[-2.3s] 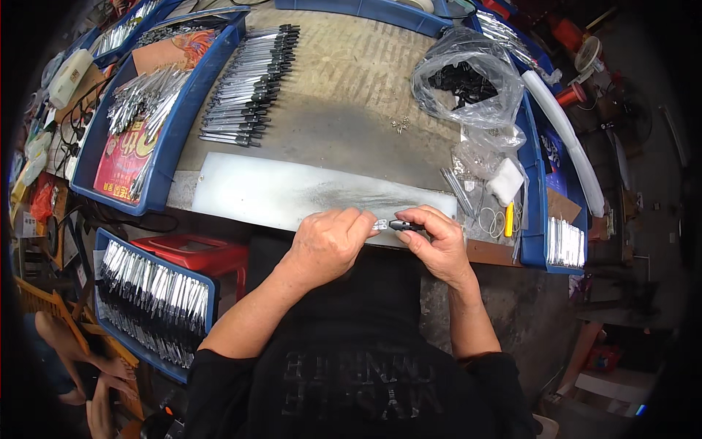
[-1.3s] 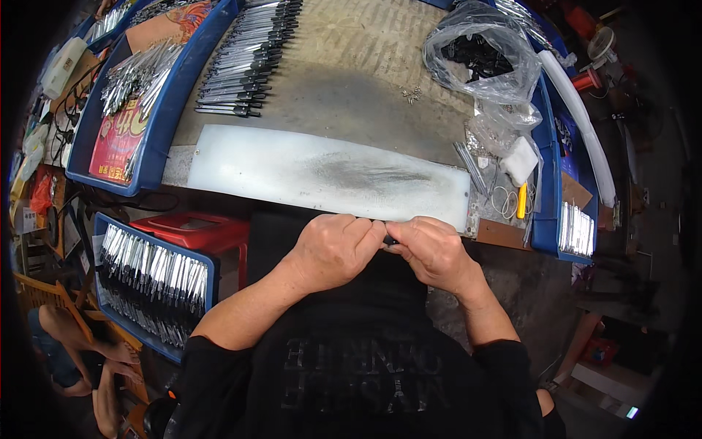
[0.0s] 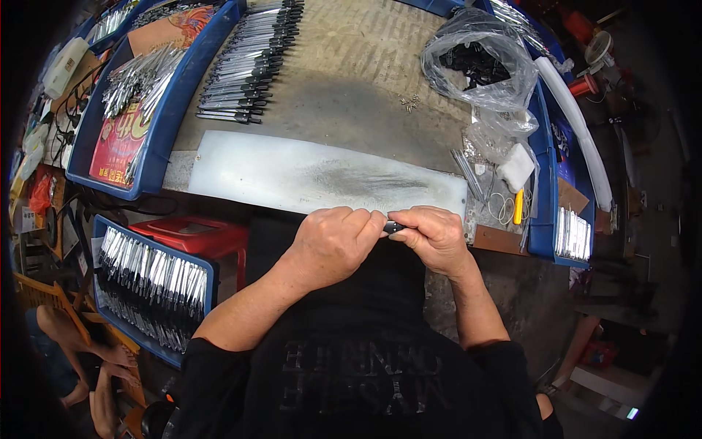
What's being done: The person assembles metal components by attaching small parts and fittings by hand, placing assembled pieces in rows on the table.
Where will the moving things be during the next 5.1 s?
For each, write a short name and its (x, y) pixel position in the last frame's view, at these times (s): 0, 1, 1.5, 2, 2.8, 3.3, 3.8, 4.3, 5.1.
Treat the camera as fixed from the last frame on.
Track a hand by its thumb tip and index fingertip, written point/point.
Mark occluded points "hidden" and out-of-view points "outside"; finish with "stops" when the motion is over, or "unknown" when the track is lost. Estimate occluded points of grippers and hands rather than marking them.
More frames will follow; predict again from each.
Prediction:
pair of clear pens with black grips: (387, 226) (387, 221) (387, 212) (376, 181) (376, 182) (377, 183) stops
left hand: (377, 231)/(374, 220) (378, 227)/(375, 211) (378, 217)/(373, 205) (372, 188)/(363, 180) (374, 191)/(366, 181) (375, 189)/(366, 182) (375, 190)/(363, 187) stops
right hand: (392, 233)/(393, 217) (388, 230)/(392, 209) (392, 221)/(393, 198) (430, 122)/(431, 116) (420, 104)/(422, 106) (424, 122)/(424, 126) (390, 177)/(392, 175) (396, 180)/(397, 176) (396, 179)/(401, 179)

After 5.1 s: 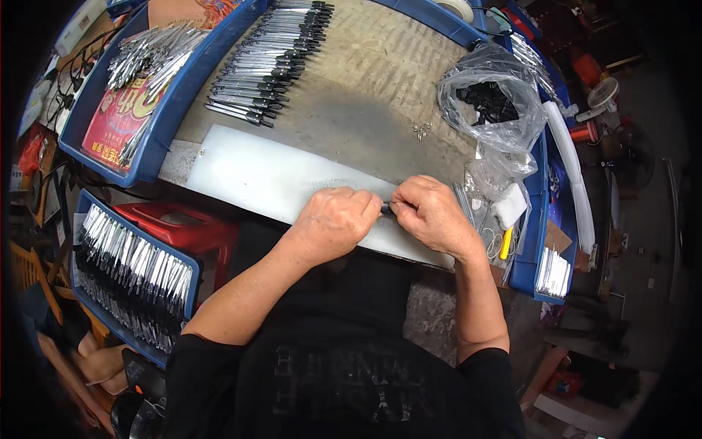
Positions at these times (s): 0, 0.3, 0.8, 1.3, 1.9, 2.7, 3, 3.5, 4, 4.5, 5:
right hand: (398, 204)/(402, 205) (398, 201)/(403, 201) (429, 152)/(429, 149) (436, 123)/(438, 126) (437, 123)/(437, 125) (394, 202)/(396, 199) (399, 206)/(400, 201) (400, 212)/(401, 210) (394, 212)/(403, 207) (388, 207)/(389, 198) (389, 201)/(387, 204)

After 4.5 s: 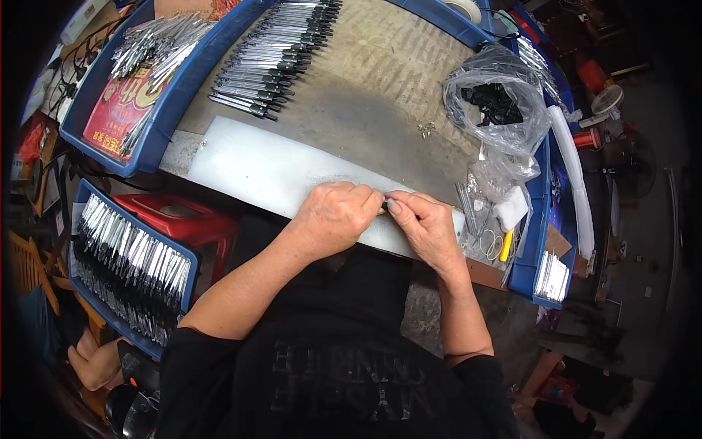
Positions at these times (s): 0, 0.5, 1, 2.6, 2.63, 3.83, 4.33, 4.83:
pair of clear pens with black grips: (384, 204) (382, 203) (365, 189) hidden hidden hidden hidden hidden
clear pen barrel with metal end: hidden hidden hidden hidden hidden (291, 162) (368, 225) (372, 242)
clear pen barrel with metal end: hidden hidden hidden hidden hidden (292, 156) (369, 221) (386, 237)
left hand: (377, 207)/(369, 202) (375, 206)/(367, 202) (355, 192)/(353, 180) (175, 73)/(172, 66) (164, 78)/(160, 74) (250, 171)/(244, 169) (347, 229)/(344, 226) (363, 246)/(368, 235)
right hand: (390, 204)/(391, 195) (392, 199)/(389, 201) (395, 200)/(396, 193) (394, 202)/(394, 197) (394, 202)/(393, 197) (394, 203)/(390, 192) (404, 211)/(407, 203) (402, 227)/(395, 231)

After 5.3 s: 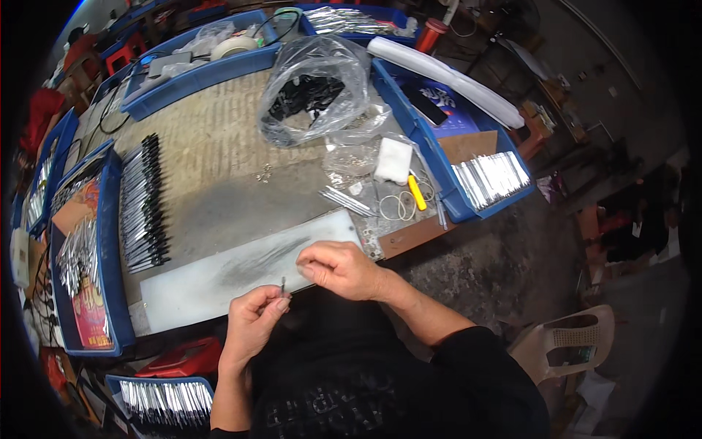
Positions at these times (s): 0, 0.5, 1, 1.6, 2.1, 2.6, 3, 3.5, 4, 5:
clear pen barrel with metal end: (283, 290) (263, 295) (269, 294) (269, 293) (287, 277) (288, 278) (289, 278) (292, 277) (291, 284) (285, 262)
clear pen barrel with metal end: (302, 268) (421, 156) hidden hidden hidden hidden hidden hidden hidden hidden
clear pen barrel with metal end: hidden hidden (347, 199) (350, 198) (299, 263) (296, 271) (296, 272) (295, 276) (294, 282) (287, 259)
left hand: (288, 301)/(289, 297) (271, 297)/(268, 290) (277, 297)/(274, 290) (274, 292)/(275, 289) (287, 270)/(290, 265) (287, 271)/(290, 265) (286, 271)/(291, 264) (287, 272)/(292, 266) (287, 275)/(291, 279) (287, 263)/(281, 264)
right hand: (306, 270)/(305, 263) (424, 168)/(423, 167) (358, 204)/(365, 200) (360, 207)/(362, 205) (308, 278)/(306, 272) (302, 284)/(300, 278) (303, 283)/(301, 277) (302, 285)/(300, 280) (303, 280)/(305, 278) (286, 247)/(295, 257)

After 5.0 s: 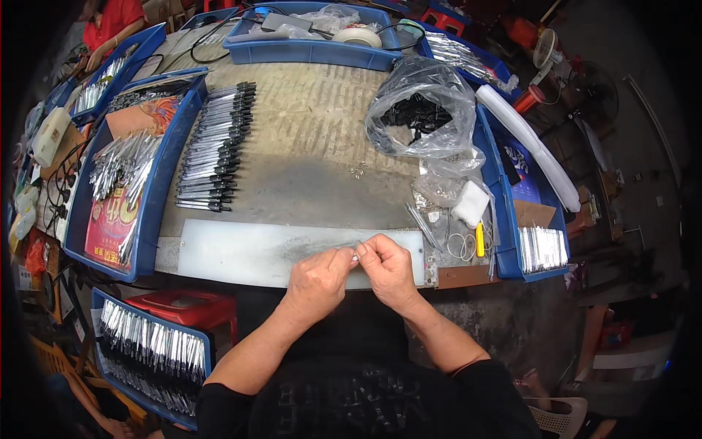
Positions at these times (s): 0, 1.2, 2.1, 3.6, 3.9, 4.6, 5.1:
clear pen barrel with metal end: (351, 258) (338, 255) (346, 273) (350, 287) (351, 294) (350, 301) (350, 308)
clear pen barrel with metal end: (354, 256) (339, 252) (346, 270) (349, 284) (350, 292) (349, 298) (349, 305)
pair of black pen grips: hidden (414, 121) (368, 262) (358, 284) (357, 293) (357, 300) (358, 307)
left hand: (353, 259)/(347, 259) (340, 257)/(333, 251) (344, 274)/(341, 268) (346, 288)/(339, 282) (346, 295)/(341, 287) (343, 305)/(342, 296) (345, 309)/(344, 302)
right hand: (358, 244)/(361, 257) (411, 120)/(412, 123) (376, 246)/(368, 249) (360, 289)/(361, 275) (355, 300)/(359, 284) (355, 311)/(358, 295) (362, 316)/(361, 300)

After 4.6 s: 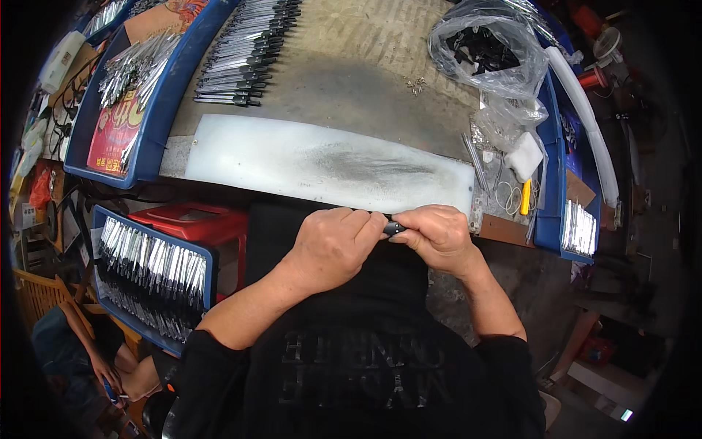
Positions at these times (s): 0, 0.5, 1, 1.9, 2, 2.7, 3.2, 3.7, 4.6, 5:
clear pen barrel with metal end: (386, 228) (386, 237) (387, 229) (380, 217) (381, 218) (385, 205) (376, 165) stops
clear pen barrel with metal end: (386, 225) (386, 233) (387, 226) (380, 214) (381, 214) (385, 202) (376, 162) stops
pair of black pen grips: (395, 228) (395, 237) (396, 229) (391, 216) (391, 216) (395, 205) (387, 163) stops
left hand: (377, 232)/(379, 221) (380, 236)/(382, 228) (380, 233)/(380, 221) (378, 221)/(371, 211) (378, 221)/(371, 211) (381, 208)/(379, 197) (371, 172)/(364, 165) (374, 174)/(369, 163) stops
right hand: (390, 242)/(398, 222) (398, 248)/(401, 229) (395, 240)/(401, 218) (390, 229)/(397, 209) (390, 229)/(397, 209) (397, 215)/(401, 192) (436, 107)/(436, 100) (429, 82)/(430, 79) (437, 90)/(439, 95) (394, 158)/(393, 155)

